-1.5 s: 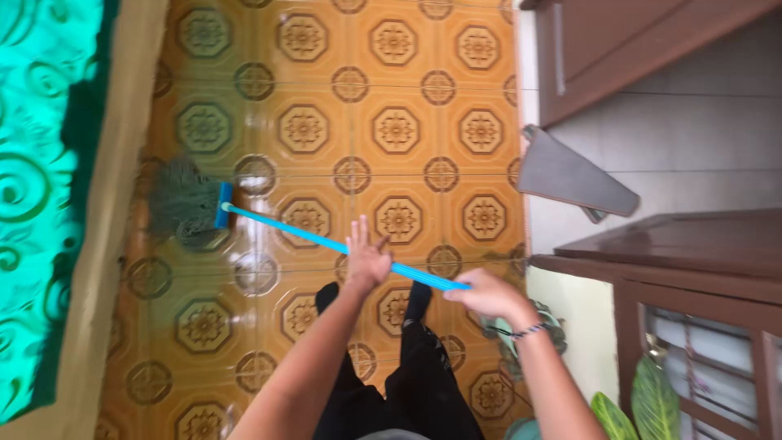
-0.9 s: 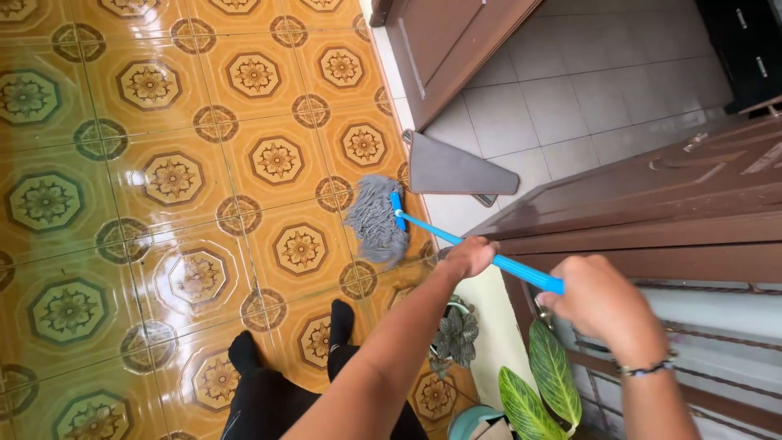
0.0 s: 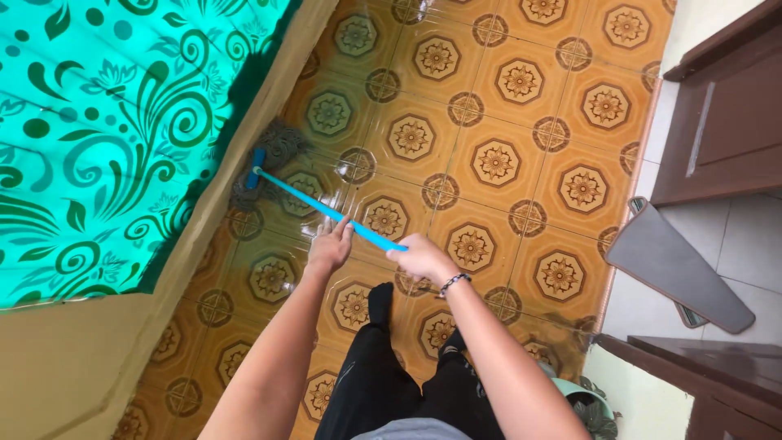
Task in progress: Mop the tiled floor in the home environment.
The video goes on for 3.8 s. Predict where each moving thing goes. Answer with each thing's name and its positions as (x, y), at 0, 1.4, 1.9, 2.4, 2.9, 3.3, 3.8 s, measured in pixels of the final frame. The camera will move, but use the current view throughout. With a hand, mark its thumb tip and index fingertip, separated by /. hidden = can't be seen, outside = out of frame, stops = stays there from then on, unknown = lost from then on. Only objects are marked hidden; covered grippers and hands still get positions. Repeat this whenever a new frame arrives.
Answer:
string mop with blue handle: (315, 204) (437, 268) (341, 253) (620, 380) (697, 405) (493, 293) (313, 224)
left hand: (350, 226)/(346, 214) (501, 298)/(506, 292) (349, 293)/(335, 266) outside/(696, 437) outside (552, 330)/(551, 319) (344, 265)/(355, 246)
right hand: (387, 253)/(397, 265) (586, 353)/(581, 354) (433, 304)/(439, 312) outside outside (655, 400)/(658, 393) (402, 298)/(408, 303)

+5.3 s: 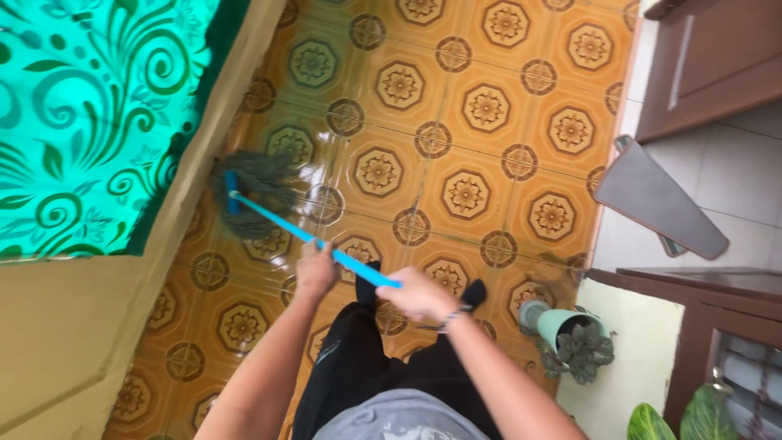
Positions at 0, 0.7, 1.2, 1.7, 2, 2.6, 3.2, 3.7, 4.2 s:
string mop with blue handle: (293, 230) (580, 303) (703, 329) (453, 253) (255, 242) (536, 299) (668, 341) (336, 220) (361, 248)
left hand: (340, 263)/(330, 241) (667, 366)/(646, 325) outside/(731, 390) (540, 281)/(524, 270) (316, 279)/(306, 266) (620, 351)/(600, 339) (749, 405)/(724, 400) (387, 235)/(382, 232) (410, 275)/(412, 270)
right hand: (379, 291)/(391, 301) outside/(762, 426) outside (636, 310)/(618, 295) (350, 307)/(370, 319) outside outside (445, 267)/(470, 283) (501, 331)/(515, 352)

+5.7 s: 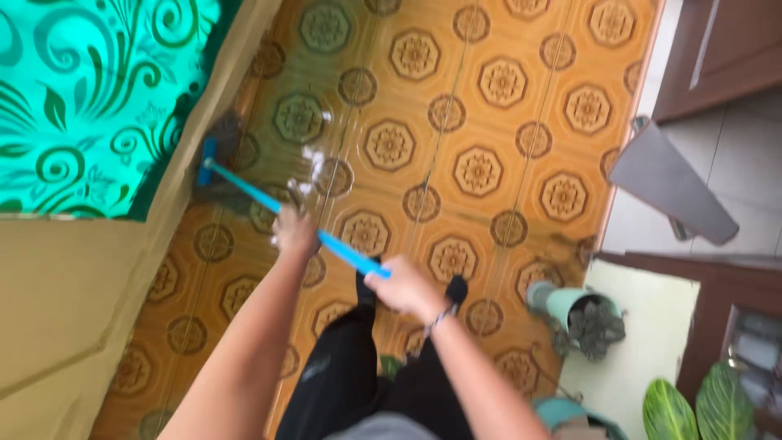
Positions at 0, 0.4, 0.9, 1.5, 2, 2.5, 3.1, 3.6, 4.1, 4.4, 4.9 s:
string mop with blue handle: (266, 200) (382, 259) (595, 373) (336, 272) (279, 261) (523, 398) (367, 346) (244, 302) (473, 405) (485, 403) (266, 328)
left hand: (315, 232)/(307, 216) (447, 286)/(433, 283) (650, 426)/(615, 407) (396, 306)/(400, 304) (337, 289)/(334, 286) outside (414, 393)/(415, 388) (299, 333)/(296, 331) outside outside (330, 352)/(333, 345)
right hand: (366, 277)/(381, 292) (525, 368)/(533, 375) outside (464, 400)/(467, 394) (383, 360)/(392, 362) outside outside (328, 434)/(341, 432) outside outside outside

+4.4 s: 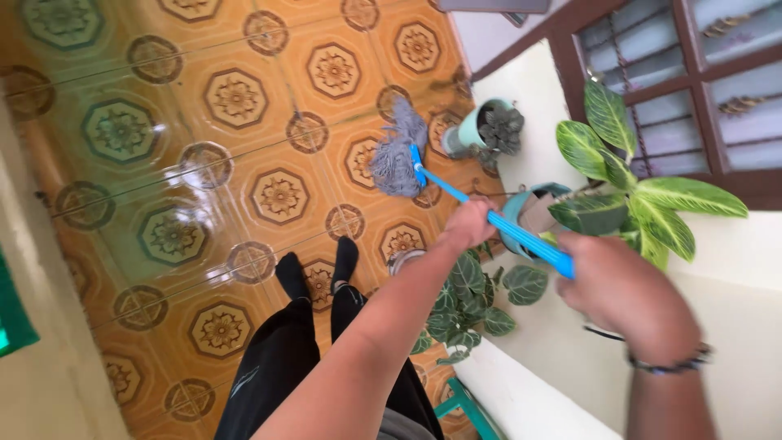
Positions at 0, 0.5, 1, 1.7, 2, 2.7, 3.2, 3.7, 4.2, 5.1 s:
string mop with blue handle: (455, 193) (241, 275) (240, 293) (481, 238) (397, 279) (210, 375) (461, 300) (464, 319) (211, 405) (505, 292)
left hand: (501, 217)/(495, 215) (317, 265)/(316, 260) (314, 278)/(309, 279) (510, 257)/(508, 246) (461, 283)/(456, 277) (289, 340)/(282, 338) (502, 286)/(491, 281) (517, 306)/(508, 299) (284, 358)/(271, 362) (531, 299)/(515, 298)
right hand: (563, 284)/(563, 267) (383, 306)/(389, 285) (400, 316)/(393, 303) (593, 341)/(591, 339) (579, 368)/(576, 339) (352, 425)/(367, 415) (593, 428)/(603, 424) outside/(633, 416) (356, 439)/(356, 423) (582, 404)/(586, 409)

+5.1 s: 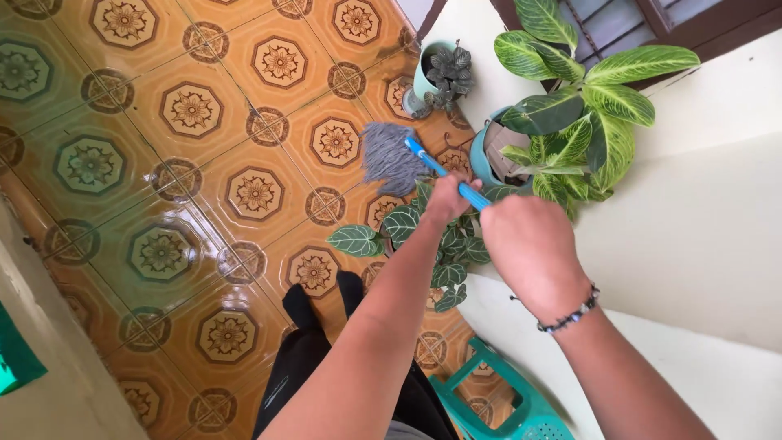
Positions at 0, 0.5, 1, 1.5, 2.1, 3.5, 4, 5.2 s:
string mop with blue handle: (434, 165) (324, 230) (217, 336) (337, 285) outside (266, 439) outside outside
left hand: (480, 183)/(467, 190) (400, 224)/(393, 218) (290, 304)/(287, 303) (421, 255)/(408, 252) (235, 421)/(228, 416) (334, 371)/(332, 365) (325, 418)/(312, 390) outside
right hand: (503, 220)/(509, 225) (492, 240)/(489, 217) (350, 310)/(353, 303) (489, 314)/(496, 286) outside outside/(397, 420) outside outside

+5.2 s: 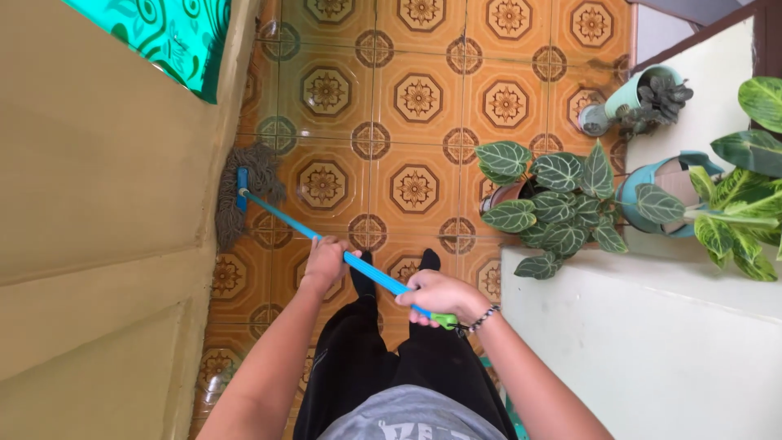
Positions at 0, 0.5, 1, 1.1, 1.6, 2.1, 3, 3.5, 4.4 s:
string mop with blue handle: (303, 230) (444, 272) (513, 294) (469, 292) (318, 293) (543, 344) (297, 361) (492, 402) (317, 395)
left hand: (359, 253)/(345, 254) (512, 290)/(499, 286) (580, 316)/(569, 313) (545, 308)/(527, 310) (374, 303)/(362, 311) (619, 372)/(598, 377) (346, 361)/(346, 361) outside (357, 392)/(356, 393)
right hand: (399, 300)/(410, 306) (613, 360)/(604, 346) (714, 409)/(702, 379) (645, 392)/(640, 365) (423, 366)/(418, 354) outside (406, 422)/(404, 417) outside outside

